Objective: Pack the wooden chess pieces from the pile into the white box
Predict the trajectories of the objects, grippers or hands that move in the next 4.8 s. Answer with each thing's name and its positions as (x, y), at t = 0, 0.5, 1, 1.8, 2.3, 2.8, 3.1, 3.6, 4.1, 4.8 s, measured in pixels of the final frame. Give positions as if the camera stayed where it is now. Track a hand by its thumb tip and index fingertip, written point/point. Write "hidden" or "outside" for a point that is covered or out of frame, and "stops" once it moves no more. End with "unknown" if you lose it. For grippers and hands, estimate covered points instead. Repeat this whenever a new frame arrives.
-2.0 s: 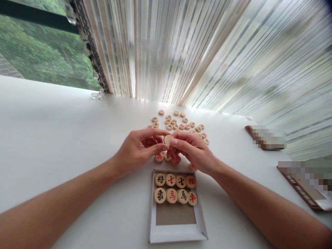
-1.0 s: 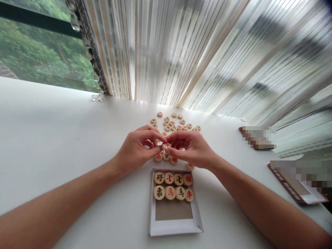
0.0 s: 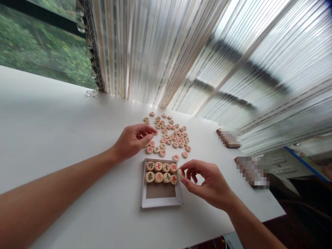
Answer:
round wooden chess piece with red character: (181, 174) (176, 180) stops
left hand: (154, 136)/(157, 134) (154, 136)/(157, 135) (155, 136)/(157, 135) (145, 126)/(148, 127) (143, 124)/(146, 127) (144, 124)/(145, 127) (144, 125)/(145, 128) (145, 126)/(146, 129) (146, 127)/(148, 130) (147, 128)/(148, 132)
right hand: (181, 179)/(180, 174) (177, 182)/(175, 179) (177, 182)/(175, 179) (191, 119)/(191, 122) (169, 128)/(171, 131) (178, 123)/(181, 128) (181, 128)/(181, 132) (177, 133)/(175, 134) (176, 136)/(172, 135) (179, 132)/(175, 132)

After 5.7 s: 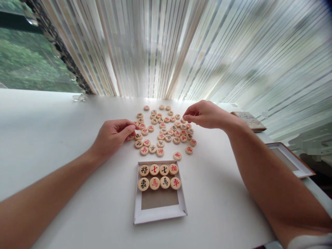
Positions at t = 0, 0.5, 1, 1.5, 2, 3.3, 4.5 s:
right hand: (185, 118)/(185, 121) (185, 124)/(186, 126) (189, 131)/(187, 132) (186, 134)/(185, 133) (186, 134)/(185, 133) (184, 134)/(183, 133) (183, 134)/(183, 133)

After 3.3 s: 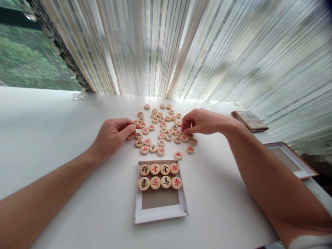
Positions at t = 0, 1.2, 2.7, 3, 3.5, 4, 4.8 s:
round wooden chess piece with black character: (171, 112) (171, 112) (171, 113) (180, 102) (155, 147) (161, 152) (159, 155)
left hand: (138, 126)/(140, 129) (138, 126)/(140, 130) (136, 125)/(138, 130) (134, 124)/(137, 129) (152, 145)/(155, 144) (159, 152)/(161, 152) (162, 157)/(162, 155)
right hand: (185, 133)/(184, 132) (184, 133)/(184, 132) (170, 114)/(171, 114) (176, 105)/(176, 104) (153, 154)/(156, 142) (162, 157)/(162, 146) (156, 164)/(162, 152)

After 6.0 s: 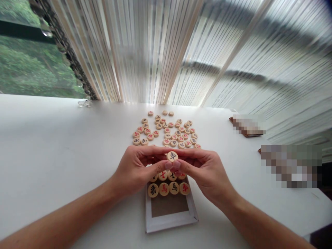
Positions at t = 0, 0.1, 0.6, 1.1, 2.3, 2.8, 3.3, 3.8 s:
round wooden chess piece with black character: (172, 157) (172, 157) (173, 160) (172, 155) (176, 163) stops
left hand: (175, 167)/(177, 151) (174, 164)/(176, 151) (173, 163)/(175, 159) (174, 161)/(175, 147) (172, 167)/(181, 157) (174, 167)/(184, 156) (175, 173)/(182, 159) (175, 169)/(182, 158)
right hand: (170, 171)/(172, 152) (170, 172)/(172, 152) (171, 166)/(175, 158) (176, 158)/(173, 147) (175, 158)/(173, 163) (169, 177)/(175, 161) (171, 168)/(178, 169) (177, 161)/(174, 166)

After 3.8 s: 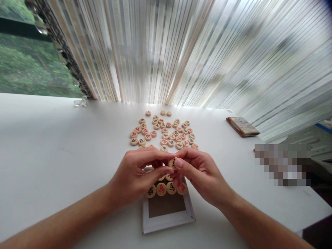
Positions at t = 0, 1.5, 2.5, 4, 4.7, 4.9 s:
left hand: (172, 169)/(179, 158) (170, 164)/(175, 155) (175, 175)/(179, 166) (173, 174)/(179, 162) (166, 163)/(170, 165) (165, 165)/(172, 168)
right hand: (173, 161)/(171, 166) (171, 165)/(169, 159) (169, 167)/(174, 176) (169, 177)/(173, 175) (170, 172)/(167, 160) (169, 175)/(165, 161)

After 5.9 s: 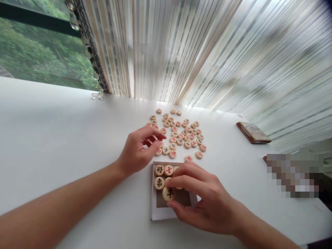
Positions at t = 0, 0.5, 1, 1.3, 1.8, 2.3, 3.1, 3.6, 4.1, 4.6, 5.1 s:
round wooden chess piece with black character: (169, 193) (159, 203) (161, 205) (160, 203) (159, 199) (159, 199) (157, 197) stops
left hand: (161, 142)/(165, 140) (160, 142)/(166, 141) (160, 143)/(166, 142) (161, 143)/(166, 142) (161, 143)/(166, 142) (161, 143)/(167, 142) (150, 127)/(153, 126) (140, 118)/(143, 118) (142, 122)/(144, 122) (144, 125)/(146, 124) (144, 125)/(146, 124)
right hand: (171, 198)/(166, 191) (163, 208)/(158, 200) (166, 207)/(160, 210) (163, 207)/(160, 207) (160, 204)/(163, 207) (159, 208)/(161, 205) (217, 132)/(210, 143) (216, 127)/(211, 132) (207, 130)/(204, 134) (204, 130)/(200, 132) (192, 124)/(195, 128)

